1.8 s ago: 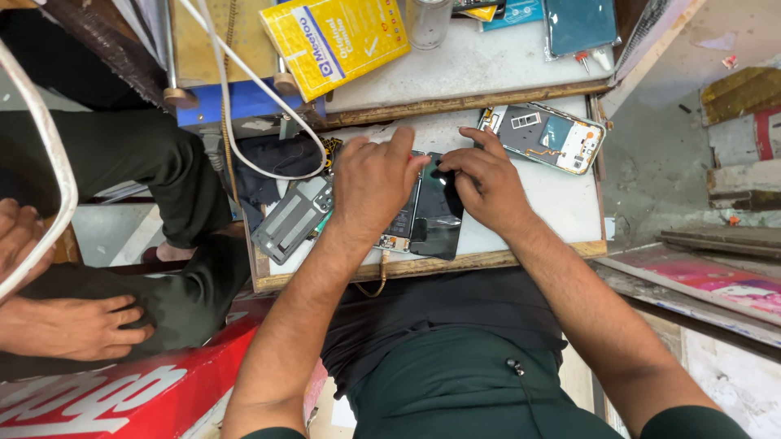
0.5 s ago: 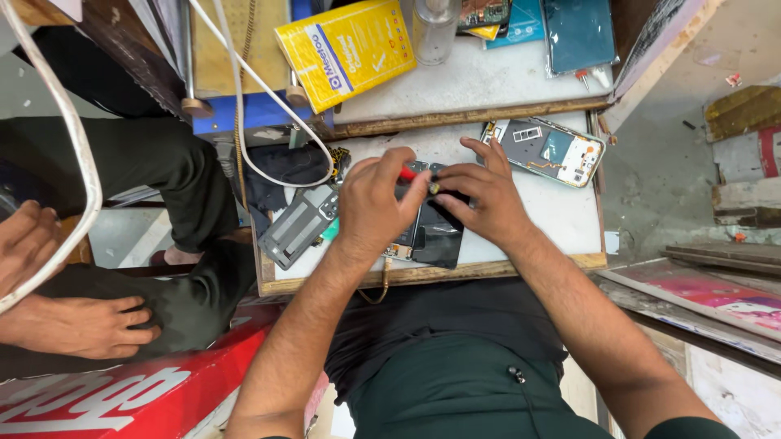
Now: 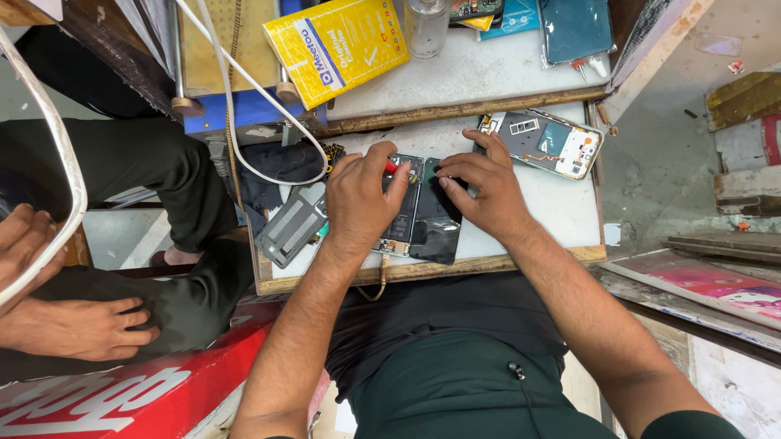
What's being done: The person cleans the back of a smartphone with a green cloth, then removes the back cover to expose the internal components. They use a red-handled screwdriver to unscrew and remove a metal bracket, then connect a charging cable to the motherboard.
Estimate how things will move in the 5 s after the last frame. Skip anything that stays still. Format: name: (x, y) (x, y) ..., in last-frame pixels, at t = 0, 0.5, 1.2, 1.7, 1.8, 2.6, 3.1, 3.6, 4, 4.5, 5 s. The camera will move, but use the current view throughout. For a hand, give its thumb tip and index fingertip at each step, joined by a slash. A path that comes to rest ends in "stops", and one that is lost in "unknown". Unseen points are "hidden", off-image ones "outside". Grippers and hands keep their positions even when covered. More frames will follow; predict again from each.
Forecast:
red-handled screwdriver: (393, 168) (402, 172) (400, 170) (372, 167) (372, 166) (394, 163) (398, 162) (397, 160) (381, 160) (361, 161) (370, 165)
left hand: (407, 167)/(393, 149) (412, 174)/(407, 151) (417, 173)/(402, 144) (388, 170)/(369, 139) (388, 170)/(369, 139) (397, 169)/(398, 144) (401, 166)/(401, 142) (401, 167)/(399, 145) (400, 169)/(402, 144) (380, 162)/(359, 140) (379, 172)/(371, 144)

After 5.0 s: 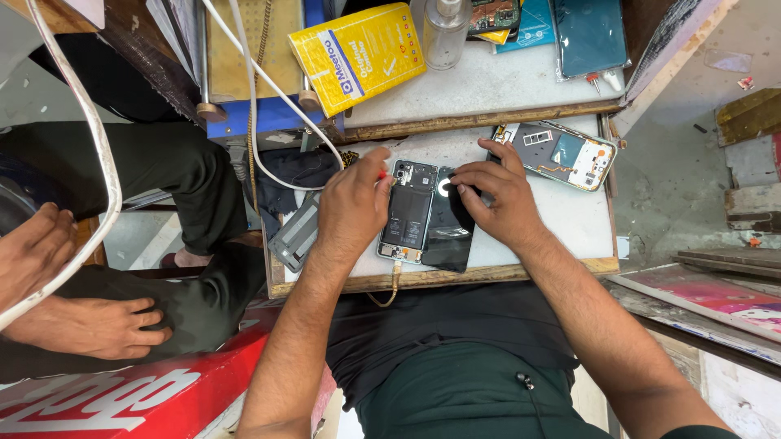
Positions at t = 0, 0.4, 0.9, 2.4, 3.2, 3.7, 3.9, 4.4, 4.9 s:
red-handled screwdriver: (382, 173) (393, 175) (394, 170) (389, 157) (390, 154) (394, 153) (394, 156) (380, 145) (399, 148)
left hand: (390, 179)/(383, 153) (394, 176)/(388, 153) (394, 174)/(390, 148) (394, 159)/(387, 135) (397, 157)/(391, 129) (398, 159)/(395, 127) (399, 156)/(393, 127) (396, 146)/(374, 120) (404, 152)/(399, 126)

